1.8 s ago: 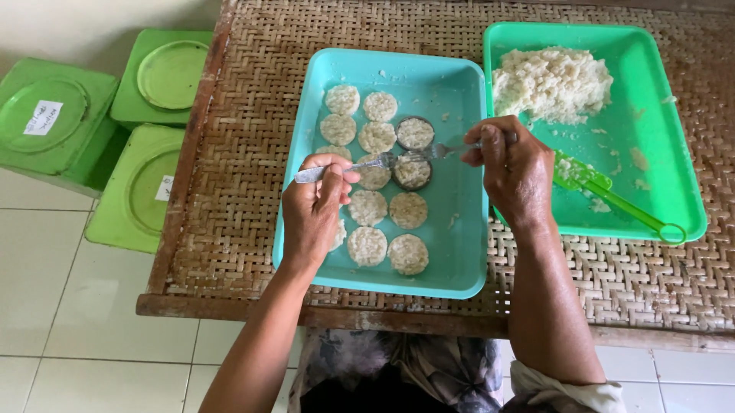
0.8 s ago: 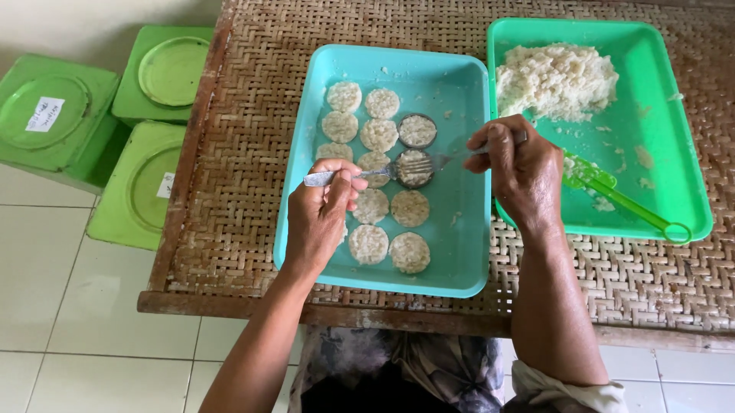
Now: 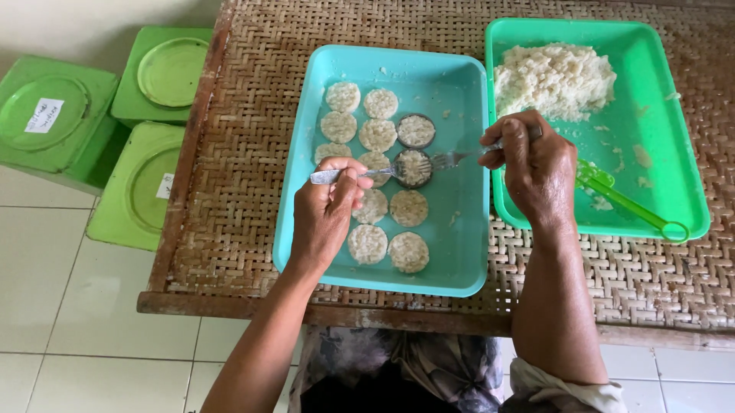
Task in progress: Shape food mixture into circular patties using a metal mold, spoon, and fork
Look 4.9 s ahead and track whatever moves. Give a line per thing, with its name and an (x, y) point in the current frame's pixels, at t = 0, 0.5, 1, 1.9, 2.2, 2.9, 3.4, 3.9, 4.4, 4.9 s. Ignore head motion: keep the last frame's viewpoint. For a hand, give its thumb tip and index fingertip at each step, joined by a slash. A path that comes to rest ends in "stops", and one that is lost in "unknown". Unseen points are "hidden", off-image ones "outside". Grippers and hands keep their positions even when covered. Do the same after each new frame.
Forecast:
metal fork: (363, 173) (340, 167) (339, 170) (340, 169) (341, 169) (354, 168) (351, 166) (368, 129) stops
metal fork: (479, 151) (453, 153) (465, 148) (461, 142) (465, 149) (607, 113) (615, 101) (463, 126) stops
left hand: (353, 173)/(365, 173) (331, 167)/(346, 167) (331, 169)/(346, 171) (332, 169)/(347, 169) (333, 168)/(348, 168) (349, 169)/(359, 166) (347, 168)/(356, 166) (361, 128)/(374, 128) stops
right hand: (515, 123)/(491, 139) (490, 127)/(468, 143) (511, 118)/(488, 136) (512, 114)/(487, 128) (509, 113)/(487, 133) (653, 106)/(632, 111) (684, 99)/(660, 97) (474, 125)/(462, 124) (494, 125)/(471, 125) (502, 122)/(476, 125)

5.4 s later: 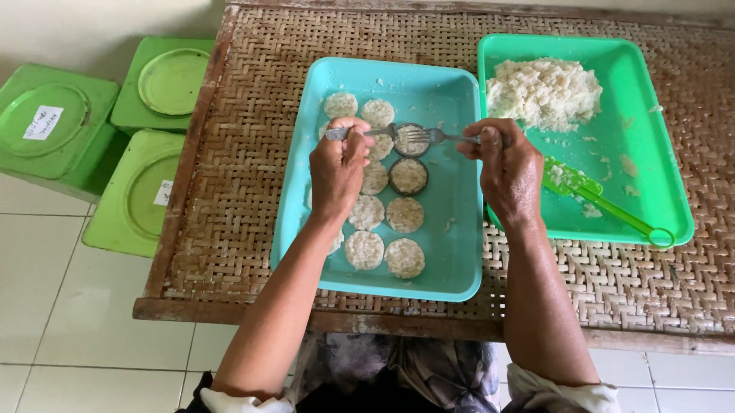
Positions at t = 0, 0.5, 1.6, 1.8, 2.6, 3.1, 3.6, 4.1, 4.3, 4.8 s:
metal fork: (363, 133) (363, 133) (347, 139) (348, 142) (332, 165) (306, 180) stops
metal fork: (454, 137) (449, 138) (456, 130) (462, 131) (351, 179) (310, 191) stops
metal ring mold: (408, 176) (408, 176) (408, 176) (408, 176) (408, 176) (408, 176) (408, 168) (405, 167) (404, 167) (427, 103)
left hand: (358, 134)/(369, 132) (359, 133)/(369, 132) (338, 140)/(353, 138) (343, 138)/(356, 139) (348, 166)/(350, 153) (308, 192)/(313, 179) stops
right hand: (494, 128)/(470, 134) (483, 130)/(462, 134) (491, 126)/(471, 126) (489, 125)/(471, 127) (330, 205)/(323, 160) (403, 192)/(399, 144) (394, 179)/(412, 149) (395, 180)/(414, 145) (411, 169)/(417, 137) (447, 96)/(450, 88)

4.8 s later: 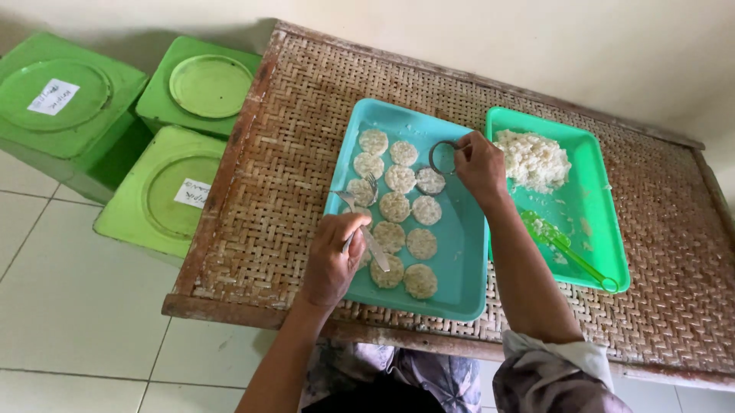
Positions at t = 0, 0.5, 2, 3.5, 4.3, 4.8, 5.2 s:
metal fork: (361, 213) (367, 213) (408, 230) (406, 233) (406, 232) (407, 232) (395, 227)
metal fork: (363, 228) (369, 230) (406, 244) (407, 248) (407, 250) (408, 250) (395, 240)
green plastic spoon: (566, 250) (566, 250) (577, 234) (551, 214) (589, 214) (569, 191) (567, 190)
left hand: (356, 227)/(371, 217) (362, 226)/(378, 219) (399, 240)/(415, 233) (400, 245)/(414, 238) (399, 243)/(413, 237) (400, 245)/(414, 238) (385, 236)/(402, 227)
right hand: (458, 155)/(462, 149) (449, 149)/(450, 150) (579, 248)/(580, 240) (557, 217)/(549, 210) (594, 224)/(590, 212) (570, 201)/(567, 188) (573, 195)/(569, 184)

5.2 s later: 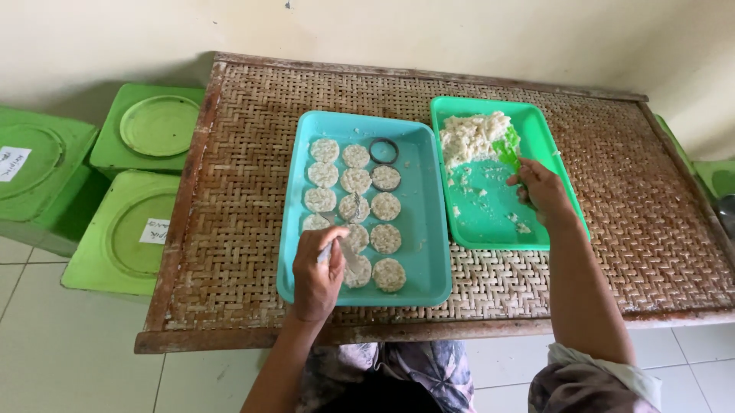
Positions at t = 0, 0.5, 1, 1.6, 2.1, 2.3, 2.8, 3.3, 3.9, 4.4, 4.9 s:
metal fork: (340, 229) (317, 149) (348, 130) (361, 133) (357, 130) (365, 134) (375, 129) (374, 144) (368, 144) (369, 144) (360, 142)
metal fork: (342, 242) hidden hidden hidden hidden hidden (400, 112) (431, 135) (427, 142) (423, 137) (415, 139)
green plastic spoon: (516, 164) (441, 148) (420, 148) (419, 144) (495, 172) (492, 180) (501, 189) stops
scoop of white food mixture: hidden (401, 129) (379, 134) (386, 139) stops
left hand: (332, 240)/(346, 229) (314, 146)/(323, 145) (351, 129)/(356, 125) (358, 133)/(364, 129) (352, 127)/(361, 123) (368, 135)/(370, 132) (374, 132)/(376, 110) (374, 145)/(380, 138) (368, 146)/(376, 139) (367, 147)/(375, 140) (356, 141)/(363, 137)
right hand: (523, 168)/(519, 159) (457, 156)/(446, 146) (431, 152)/(424, 145) (428, 151)/(419, 142) (505, 184)/(508, 179) (484, 178)/(488, 156) (412, 99)/(406, 111) (449, 132)/(449, 119) (438, 137)/(437, 127) (436, 137)/(428, 134) (425, 143)/(416, 137)

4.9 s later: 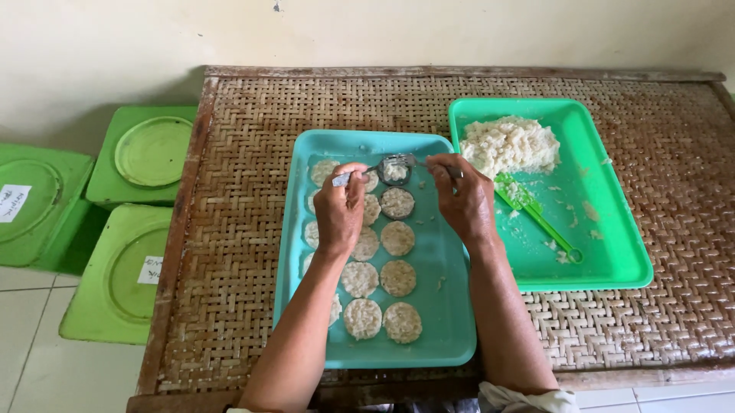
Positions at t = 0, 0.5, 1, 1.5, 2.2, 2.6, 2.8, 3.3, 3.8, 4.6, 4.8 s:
metal fork: (427, 164) (422, 165) (435, 163) (425, 169) (426, 162) (427, 160) (423, 166) (420, 168) (432, 167) (419, 173) (417, 178)
right hand: (439, 168)/(429, 162) (434, 170)/(421, 167) (444, 165)/(434, 163) (442, 169)/(430, 168) (437, 167)/(425, 164) (438, 167)/(426, 164) (433, 171)/(420, 167) (428, 174)/(415, 171) (442, 172)/(430, 170) (431, 177)/(423, 174) (421, 184)/(419, 176)

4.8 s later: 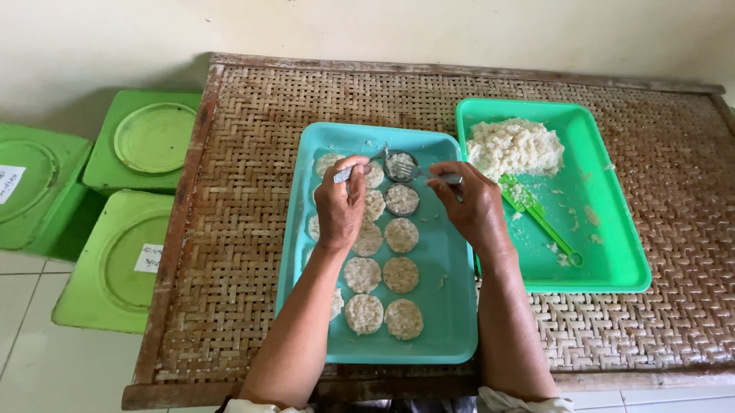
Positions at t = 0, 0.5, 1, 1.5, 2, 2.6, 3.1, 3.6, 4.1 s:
metal fork: (430, 176) (424, 165) (418, 156) (422, 152) (420, 157) (426, 166) (431, 168) (441, 164) (439, 154)
right hand: (433, 182)/(432, 173) (426, 164)/(431, 163) (418, 153)/(424, 154) (426, 146)/(429, 152) (421, 153)/(424, 158) (433, 166)/(430, 166) (443, 168)/(436, 168) (455, 162)/(447, 163) (449, 152)/(443, 152)

